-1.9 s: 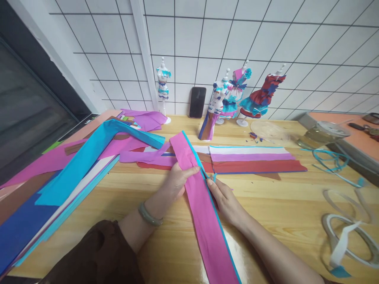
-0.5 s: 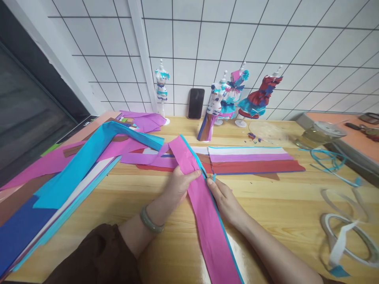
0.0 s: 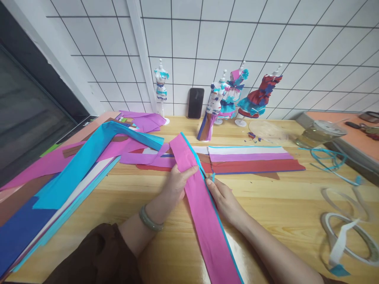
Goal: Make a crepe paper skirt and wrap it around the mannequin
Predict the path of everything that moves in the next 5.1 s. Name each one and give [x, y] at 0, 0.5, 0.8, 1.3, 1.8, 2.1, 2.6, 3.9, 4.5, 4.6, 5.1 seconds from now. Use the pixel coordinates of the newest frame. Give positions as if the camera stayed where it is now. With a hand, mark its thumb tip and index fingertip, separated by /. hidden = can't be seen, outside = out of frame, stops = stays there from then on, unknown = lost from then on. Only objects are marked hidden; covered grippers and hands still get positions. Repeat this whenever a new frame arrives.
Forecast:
right hand: [207, 180]/[203, 191] [208, 180]/[202, 189] [208, 179]/[203, 188] [208, 179]/[202, 187] [208, 178]/[206, 190] [207, 180]/[206, 192] [206, 182]/[206, 194] [205, 179]/[199, 186] [207, 179]/[197, 182] [207, 179]/[197, 183] [208, 177]/[200, 185]

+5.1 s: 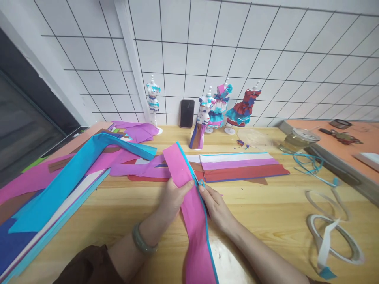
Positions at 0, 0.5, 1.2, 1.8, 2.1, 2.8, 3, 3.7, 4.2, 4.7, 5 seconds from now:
left hand: [194, 180]/[190, 174] [196, 181]/[192, 174] [196, 182]/[192, 175] [188, 174]/[185, 169] [191, 177]/[188, 171] [193, 180]/[190, 174] [193, 180]/[191, 174] [194, 180]/[191, 174] [194, 181]/[191, 175] [188, 175]/[186, 173] [189, 175]/[187, 174]

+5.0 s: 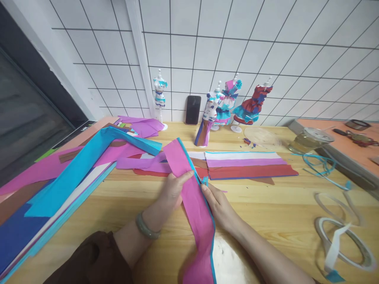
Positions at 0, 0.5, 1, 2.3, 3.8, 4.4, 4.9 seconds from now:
right hand: [202, 186]/[197, 194] [203, 186]/[194, 188] [203, 184]/[195, 191] [204, 185]/[194, 188] [204, 185]/[194, 184] [204, 185]/[200, 196] [203, 185]/[200, 196]

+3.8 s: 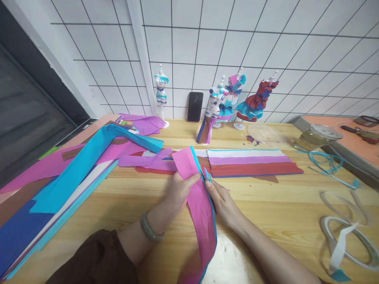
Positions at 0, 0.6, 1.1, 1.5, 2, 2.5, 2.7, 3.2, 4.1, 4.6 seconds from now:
right hand: [206, 182]/[196, 182] [207, 182]/[202, 193] [206, 182]/[202, 194] [204, 184]/[197, 189] [206, 183]/[196, 184] [206, 183]/[200, 190] stops

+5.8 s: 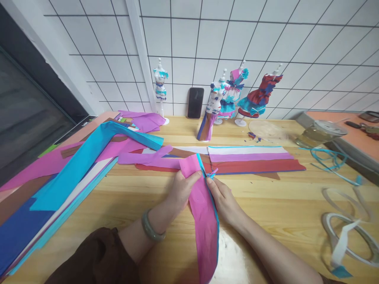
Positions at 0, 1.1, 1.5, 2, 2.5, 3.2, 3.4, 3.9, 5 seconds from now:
left hand: [202, 172]/[201, 171] [198, 167]/[196, 168] [198, 167]/[196, 169] [201, 170]/[201, 170] [200, 171]/[200, 172] [200, 171]/[199, 173] [200, 171]/[199, 173] [204, 174]/[207, 172] [207, 174]/[209, 172]
right hand: [207, 179]/[200, 186] [206, 180]/[204, 192] [205, 181]/[204, 192] [206, 180]/[206, 194] [206, 180]/[207, 195] [206, 180]/[208, 194] [206, 180]/[208, 194] [207, 180]/[210, 195] [209, 179]/[206, 190]

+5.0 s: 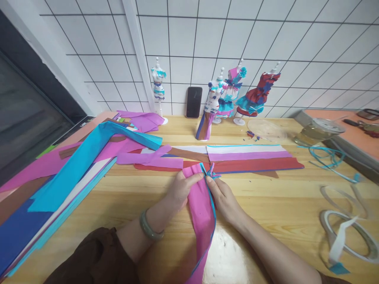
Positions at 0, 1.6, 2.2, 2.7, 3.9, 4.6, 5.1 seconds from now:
pink crepe paper strip with blue edge: [204, 222] [205, 222] [200, 222] [197, 225] [210, 226] [200, 220] [208, 206]
yellow-handled thread snips: [205, 174] [208, 174] [248, 166] [238, 162] hidden hidden hidden
thin blue and pink paper trimming: [212, 172] [214, 171] [232, 163] [246, 159] [260, 159] stops
left hand: [205, 173]/[208, 171] [209, 177]/[211, 175] [203, 171]/[204, 174] [205, 173]/[205, 175] [221, 215]/[225, 204] [215, 200]/[218, 195] [222, 213]/[224, 201]
right hand: [207, 178]/[205, 189] [209, 177]/[209, 189] [255, 157]/[239, 157] [231, 164]/[234, 165] [244, 157]/[241, 164] [226, 173]/[222, 180] [231, 157]/[228, 164]

